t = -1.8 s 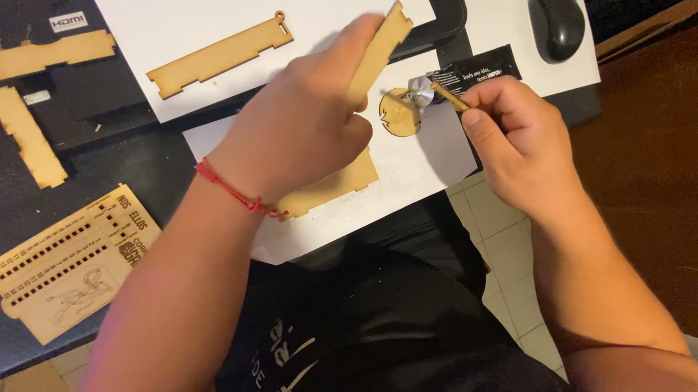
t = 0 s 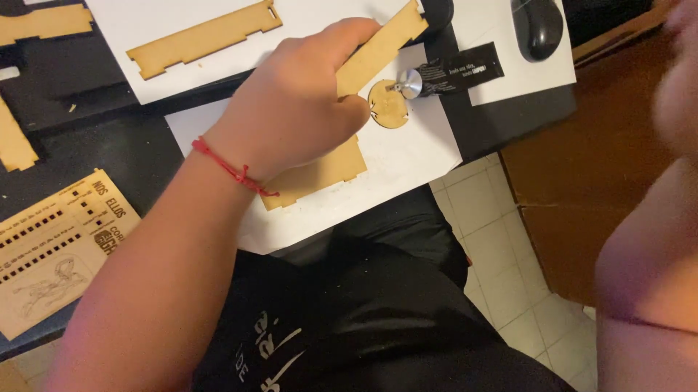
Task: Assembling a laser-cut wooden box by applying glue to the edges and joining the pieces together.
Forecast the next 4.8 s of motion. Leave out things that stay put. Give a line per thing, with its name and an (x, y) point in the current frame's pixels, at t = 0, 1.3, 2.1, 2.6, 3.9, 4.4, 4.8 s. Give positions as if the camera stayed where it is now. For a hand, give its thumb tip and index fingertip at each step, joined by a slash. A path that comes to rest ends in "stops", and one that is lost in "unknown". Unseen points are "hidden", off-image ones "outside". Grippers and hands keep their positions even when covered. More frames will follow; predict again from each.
long notched wooden side panel: (360, 68) (353, 63) (361, 72) (359, 69) (360, 66) (377, 61) (409, 50)
thin wooden glue applicator stick: hidden hidden (452, 98) (469, 97) outside (512, 33) (483, 77)
left hand: (340, 105)/(379, 69) (331, 98)/(366, 36) (342, 105)/(369, 48) (337, 103)/(366, 42) (348, 101)/(376, 24) (358, 96)/(394, 29) (411, 67)/(413, 46)
right hand: (694, 21)/(667, 29) (548, 72)/(510, 51) (472, 104)/(463, 101) (466, 107)/(472, 114) outside (514, 43)/(514, 55) (481, 85)/(478, 80)

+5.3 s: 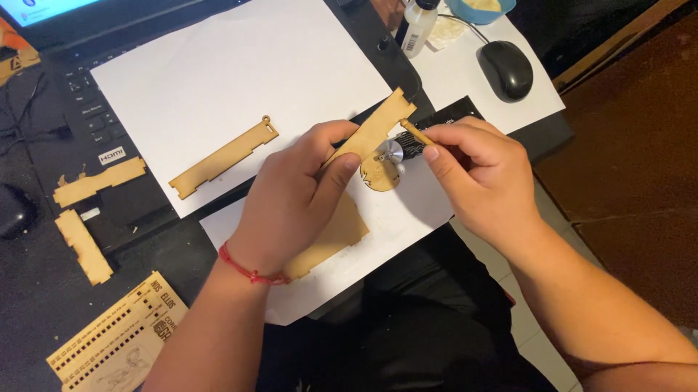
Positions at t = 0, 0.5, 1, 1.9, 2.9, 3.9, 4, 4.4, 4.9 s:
long notched wooden side panel: (363, 139) (363, 139) (364, 140) (350, 137) (354, 140) (350, 135) (350, 141) (351, 143) (355, 136)
thin wooden glue applicator stick: (431, 143) (440, 133) (433, 142) (428, 141) (425, 138) (450, 132) (421, 144) (401, 134) (402, 139)
left hand: (350, 157)/(353, 132) (352, 158)/(353, 133) (352, 159)/(356, 135) (334, 149)/(324, 169) (337, 151)/(326, 173) (345, 158)/(341, 161) (349, 160)/(342, 164) (352, 164)/(337, 168) (357, 160)/(358, 152)
right hand: (426, 145)/(418, 137) (440, 137)/(430, 130) (432, 144)/(422, 137) (429, 141)/(417, 134) (426, 141)/(414, 134) (450, 139)/(443, 129) (429, 144)/(413, 133) (400, 139)/(390, 130) (405, 141)/(395, 131)

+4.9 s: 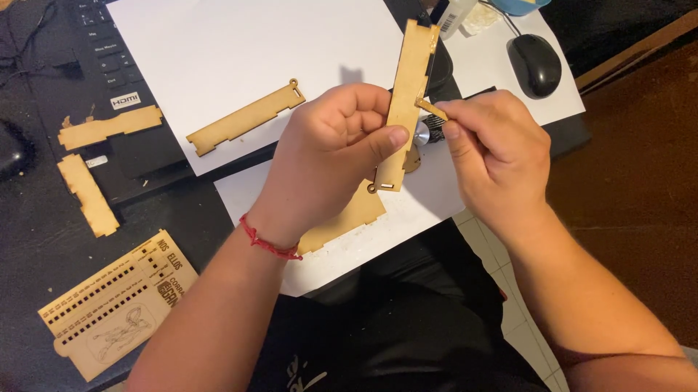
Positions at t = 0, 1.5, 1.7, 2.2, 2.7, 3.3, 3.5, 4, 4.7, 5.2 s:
thin wooden glue applicator stick: (446, 117) (442, 115) (435, 129) (431, 144) (436, 124) (443, 115) (454, 87) (454, 102) (459, 93) (467, 92)
left hand: (405, 131)/(403, 123) (385, 127)/(404, 106) (384, 124)/(401, 103) (380, 123)/(401, 105) (379, 127)/(400, 112) (378, 131)/(402, 115) (380, 132)/(398, 117) stops
right hand: (449, 119)/(439, 108) (449, 112)/(438, 110) (444, 125)/(431, 123) (441, 143)/(431, 142) (442, 128)/(430, 124) (452, 118)/(440, 115) (465, 89)/(453, 93) (459, 100)/(450, 101) (461, 87)/(458, 90) (472, 93)/(463, 92)

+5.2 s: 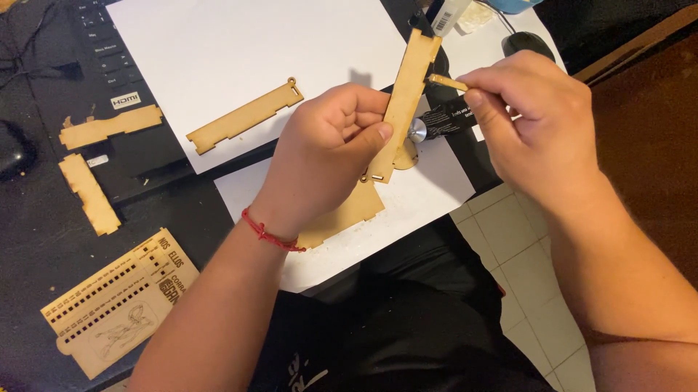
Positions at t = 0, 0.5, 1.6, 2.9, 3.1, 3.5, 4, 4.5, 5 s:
long notched wooden side panel: (402, 106) (402, 108) (400, 108) (400, 107) (401, 106) (395, 101) (391, 95) stops
thin wooden glue applicator stick: (465, 87) (453, 94) (456, 105) (442, 114) (452, 100) (489, 82) (420, 160) (419, 159) (416, 166)
left hand: (381, 130)/(401, 115) (381, 132)/(403, 118) (381, 131)/(397, 121) (382, 129)/(401, 117) (382, 130)/(399, 118) (378, 125)/(394, 112) (377, 118)/(390, 106) stops
right hand: (469, 88)/(461, 88) (459, 94)/(453, 94) (458, 100)/(454, 98) (449, 107)/(445, 111) (455, 92)/(453, 98) (477, 77)/(478, 79) (420, 156)/(417, 153) (427, 159)/(419, 153) (424, 164)/(413, 159)

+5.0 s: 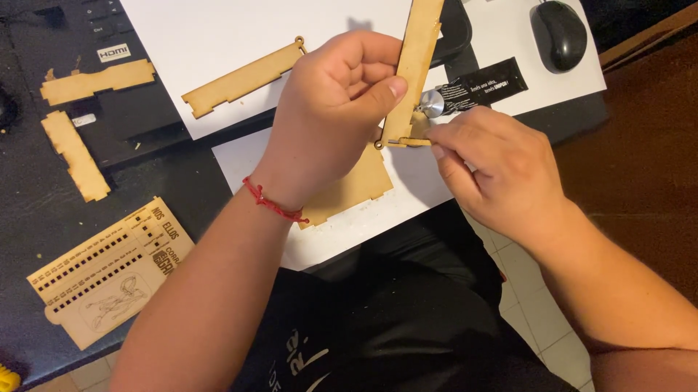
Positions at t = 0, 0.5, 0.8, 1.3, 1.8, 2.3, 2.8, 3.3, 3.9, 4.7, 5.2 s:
long notched wooden side panel: (413, 61) (414, 64) (412, 63) (422, 72) (419, 76) (416, 74) (415, 75) (414, 77) (414, 77) (405, 80) (401, 81)
thin wooden glue applicator stick: (434, 143) (434, 138) (439, 139) (428, 154) (434, 154) (446, 156) (444, 158) (441, 144) (448, 144) (487, 186) (461, 186)
left hand: (398, 84)/(413, 66) (398, 85)/(412, 66) (398, 86)/(410, 68) (402, 93)/(420, 77) (403, 91)/(420, 75) (399, 89)/(417, 71) (395, 90)/(408, 73) (397, 92)/(410, 76) (395, 92)/(409, 81) (386, 93)/(354, 100) (384, 96)/(334, 114)
right hand: (443, 141)/(431, 135) (442, 133)/(434, 132) (446, 132)/(443, 139) (433, 147)/(427, 144) (435, 146)/(438, 153) (446, 153)/(450, 155) (452, 158)/(443, 154) (451, 145)/(439, 141) (455, 138)/(454, 145) (452, 186)/(451, 168) (434, 175)/(426, 169)

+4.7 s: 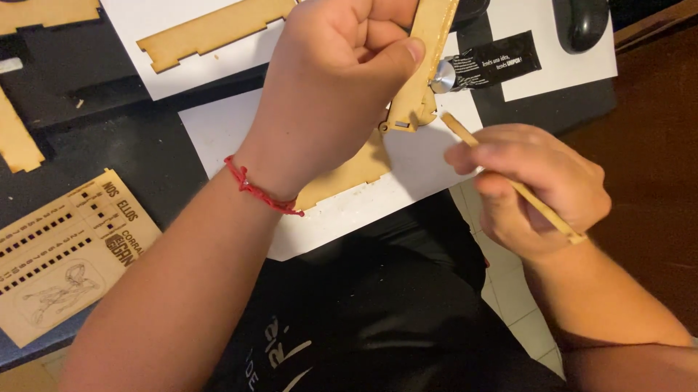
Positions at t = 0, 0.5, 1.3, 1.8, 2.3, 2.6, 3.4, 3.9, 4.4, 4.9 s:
long notched wooden side panel: (430, 40) (425, 41) (426, 43) (415, 45) (415, 56) (409, 64) (414, 57) (423, 49) (431, 54) (435, 56)
thin wooden glue applicator stick: (513, 179) (483, 176) (493, 179) (523, 117) (460, 128) (454, 129) (526, 106) (564, 108) (505, 145) (503, 152)
left hand: (402, 56)/(365, 61) (399, 60)/(338, 78) (402, 63)/(353, 64) (381, 73)/(384, 74) (402, 76)/(394, 80) (400, 76)/(387, 84) (390, 79)/(393, 76) (407, 68)/(409, 57) (413, 66)/(418, 59) (417, 68)/(422, 64)
right hand: (471, 176)/(470, 154) (453, 162)/(441, 153) (459, 161)/(452, 146) (495, 109)/(488, 104) (453, 134)/(442, 112) (444, 138)/(435, 113) (572, 94)/(506, 89) (592, 111)/(553, 94) (519, 151)/(498, 139) (513, 158)/(490, 146)

